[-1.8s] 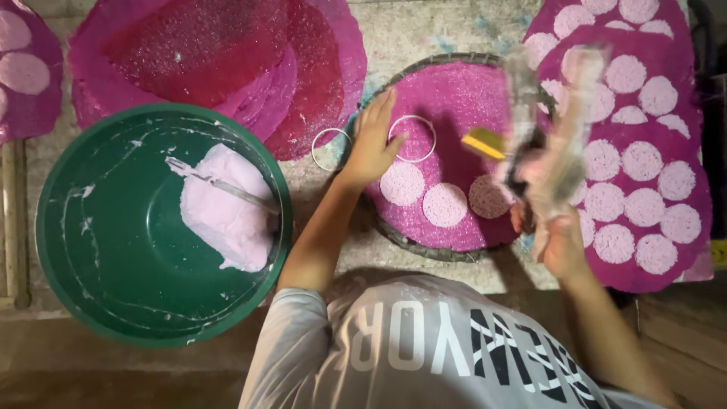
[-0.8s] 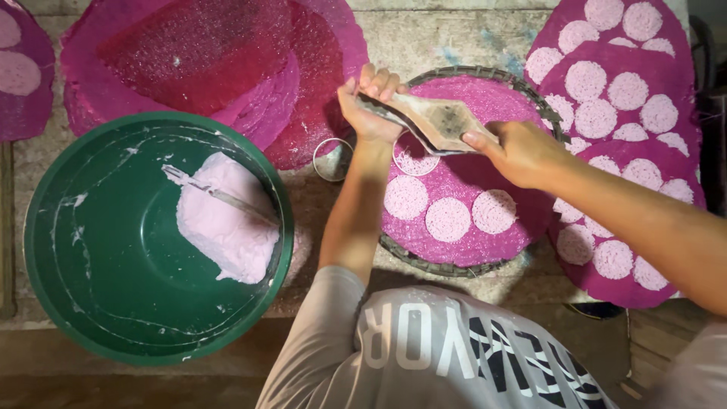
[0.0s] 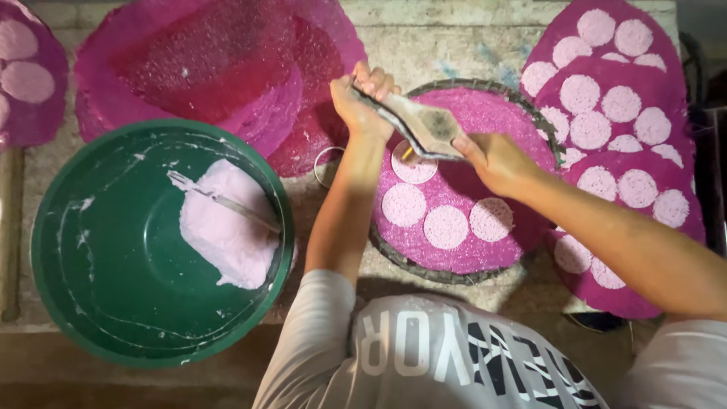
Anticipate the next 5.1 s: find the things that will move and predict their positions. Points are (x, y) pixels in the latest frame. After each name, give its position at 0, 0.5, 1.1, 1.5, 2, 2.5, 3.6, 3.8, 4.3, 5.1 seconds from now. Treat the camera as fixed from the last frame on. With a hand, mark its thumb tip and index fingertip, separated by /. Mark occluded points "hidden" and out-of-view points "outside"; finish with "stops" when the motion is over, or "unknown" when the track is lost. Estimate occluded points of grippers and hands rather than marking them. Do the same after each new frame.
wooden dough press with brass nozzle: (429, 127) (431, 138) (636, 199) (518, 286) outside (182, 357) (77, 356) (70, 366) (139, 322) (86, 279)
white ring mold: (415, 161) (415, 161) (445, 122) (449, 115) stops
dough-covered spatula: (228, 204) (228, 204) (228, 204) (228, 204) (228, 204) hidden (259, 256) (283, 282) (212, 259) (234, 248)
lump of pale pink dough: (229, 224) (229, 224) (229, 224) (229, 224) (229, 224) (229, 224) (221, 219) (218, 236) (215, 265) (231, 241)
left hand: (355, 75)/(365, 87) (355, 82)/(382, 80) (458, 147)/(440, 79) (526, 330)/(555, 275) outside/(418, 405) (197, 379)/(221, 342) (109, 327)/(35, 335) (100, 333)/(15, 340) (175, 320)/(112, 287) (127, 276)/(64, 260)
right hand: (461, 137)/(463, 150) (471, 171)/(454, 167) (650, 249)/(594, 235) (568, 336)/(586, 296) outside/(504, 405) (214, 269)/(200, 287) (265, 273)/(251, 264) (275, 294)/(288, 287) (236, 290)/(226, 278) (239, 289)/(214, 267)

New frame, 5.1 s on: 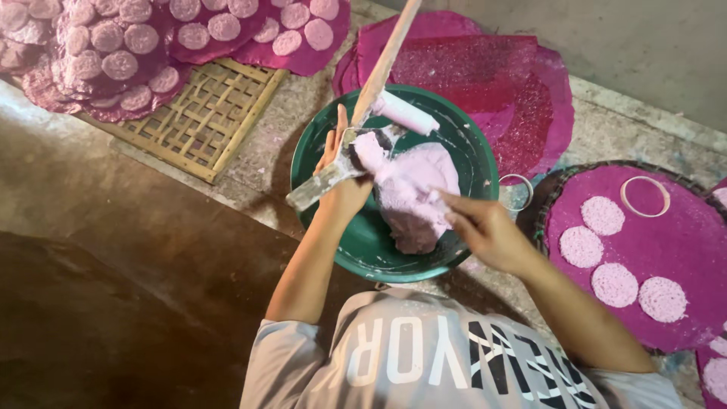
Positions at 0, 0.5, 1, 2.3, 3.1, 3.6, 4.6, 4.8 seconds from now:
wooden dough press with brass nozzle: (361, 148) (385, 168) (338, 153) (512, 219) (670, 283) outside (699, 252) (630, 235)
white ring mold: (645, 197) (645, 197) (645, 197) (645, 197) (645, 197) (645, 197) (568, 210) (560, 212)
dough-covered spatula: (429, 195) (452, 180) (437, 178) hidden (394, 187) stops
round woven tray with pink mesh liner: (636, 256) (636, 256) (636, 256) (636, 256) (636, 256) (598, 245) stops
lump of pale pink dough: (418, 193) (426, 202) (416, 177) stops
left hand: (381, 163)/(364, 127) (387, 169)/(369, 117) (367, 173)/(348, 130) (482, 251)/(494, 227) (636, 287)/(652, 260) (541, 186)/(548, 180) (584, 213)/(584, 181) (567, 135)/(634, 139)
right hand: (454, 213)/(443, 188) (463, 187)/(455, 178) (467, 200)/(454, 178) (613, 193)/(567, 132) (717, 367)/(648, 315) outside outside/(658, 279) (671, 272)/(611, 278)

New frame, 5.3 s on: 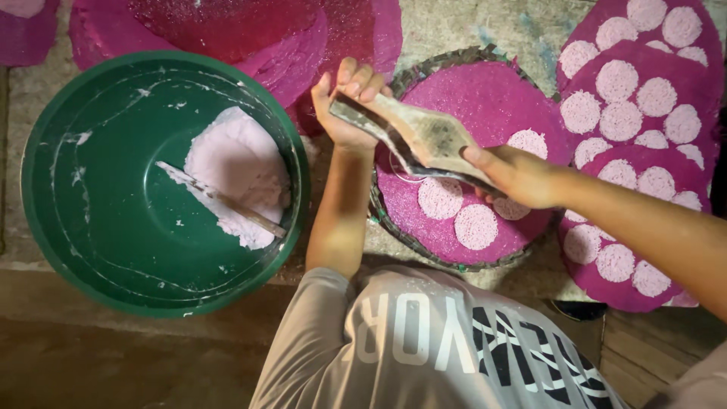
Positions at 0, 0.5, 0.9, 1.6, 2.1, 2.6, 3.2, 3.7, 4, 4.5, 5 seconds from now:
wooden dough press with brass nozzle: (426, 142) (438, 135) (421, 147) (429, 131) (568, 162) (644, 203) (652, 210) (521, 143) (510, 151) (503, 136) (534, 114)
white ring mold: (411, 159) (411, 159) (411, 159) (411, 159) (417, 164) (457, 142) (500, 155) (480, 157) stops
left hand: (325, 80)/(342, 87) (351, 73)/(360, 82) (332, 83)/(348, 88) (335, 62)/(359, 65) (418, 197)/(414, 129) (454, 176)/(459, 104) (515, 154)/(510, 99) (453, 64)/(463, 81) (443, 81)/(447, 99) (442, 66)/(445, 84) (471, 54)/(488, 70)
right hand: (469, 150)/(474, 194) (472, 146)/(475, 166) (459, 157)/(462, 192) (464, 143)/(458, 157) (601, 213)/(539, 198) (675, 254)/(607, 212) (677, 264)/(607, 238) (559, 155)/(553, 191) (546, 160)/(545, 192) (539, 154)/(533, 163) (570, 138)/(577, 150)

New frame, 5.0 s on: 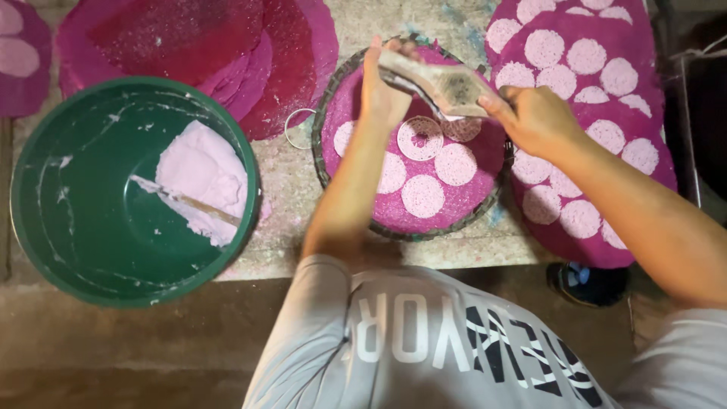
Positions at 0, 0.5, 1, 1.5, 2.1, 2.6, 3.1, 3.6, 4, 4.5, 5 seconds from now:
wooden dough press with brass nozzle: (450, 89) (343, 298) (239, 404) (45, 306) (65, 297) (53, 293) (81, 299) (55, 272) (42, 257) (62, 254) (107, 265)
dough-covered spatula: (189, 201) (189, 201) (189, 201) (189, 201) (192, 158) (222, 233) (172, 227) (129, 246) (169, 239) (183, 215) (161, 252)
lump of pale pink dough: (202, 182) (202, 182) (202, 182) (202, 182) (202, 182) (191, 187) (143, 242) (130, 245) (152, 227) (179, 213) (195, 184)
left hand: (381, 45)/(400, 57) (353, 317)/(365, 276) (202, 360)/(205, 347) (103, 327)/(121, 300) (75, 277)/(57, 267) (70, 278)/(43, 268) (112, 288)/(46, 269) (98, 262)/(71, 244) (81, 250)/(18, 240) (85, 246)/(14, 240) (133, 268)/(82, 241)
right hand: (484, 103)/(502, 116) (399, 325)/(392, 250) outside/(275, 372) (50, 225)/outside (165, 199)/(165, 187) (231, 242)/(233, 235) (160, 235)/(177, 227) (135, 272)/(128, 257) (188, 255)/(159, 239) (190, 238)/(177, 224) (166, 272)/(162, 264)

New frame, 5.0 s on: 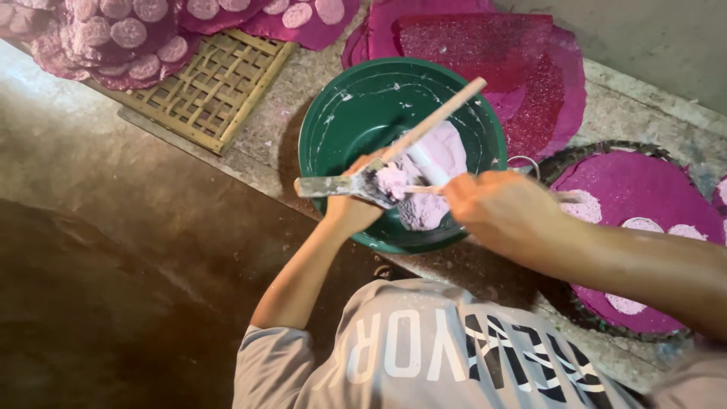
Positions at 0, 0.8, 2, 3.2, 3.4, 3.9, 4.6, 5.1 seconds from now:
wooden dough press with brass nozzle: (386, 176) (367, 138) (617, 226) outside (711, 223) (724, 228) outside outside
white ring mold: (642, 234) (642, 234) (642, 234) (642, 234) (642, 234) (642, 234) (658, 228) (655, 226)
dough-covered spatula: (437, 190) (400, 153) hidden (463, 144) stops
left hand: (398, 190)/(387, 150) (383, 143)/(361, 101) (541, 245)/(555, 231) (683, 137)/(699, 139) (661, 135)/(674, 141) (682, 131)/(719, 155) (631, 238)/(651, 235) (626, 254)/(656, 245)
right hand: (472, 204)/(468, 197) (429, 184)/(410, 144) outside outside outside/(705, 293) outside/(705, 292) outside outside

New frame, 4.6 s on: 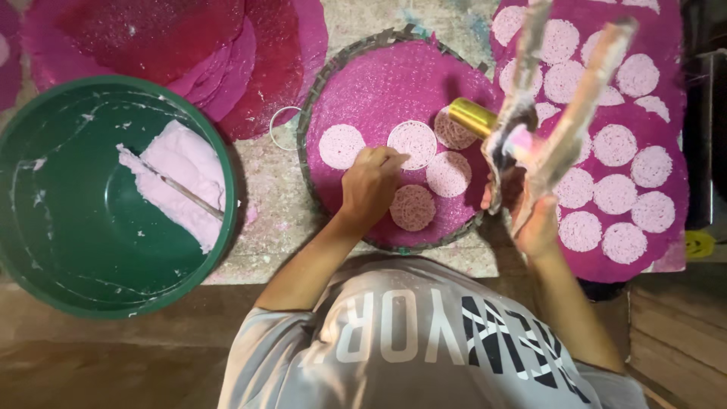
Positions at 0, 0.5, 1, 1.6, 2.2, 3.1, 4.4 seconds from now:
wooden dough press with brass nozzle: (527, 148) (572, 171) (576, 172) (580, 176) (564, 159) (585, 184) (553, 177)
white ring mold: (411, 145) (409, 144) (411, 143) (374, 96) (358, 148) (353, 156) (362, 168)
left hand: (396, 167)/(408, 156) (401, 184)/(418, 163) (419, 174)/(401, 111) (362, 94)/(325, 45) (371, 148)/(386, 119) (346, 161)/(369, 146) (369, 197)/(372, 189)
right hand: (556, 199)/(499, 177) (590, 231)/(527, 192) (593, 235)/(533, 191) (595, 235)/(538, 192) (585, 224)/(522, 182) (592, 246)/(545, 191) (569, 239)/(518, 197)

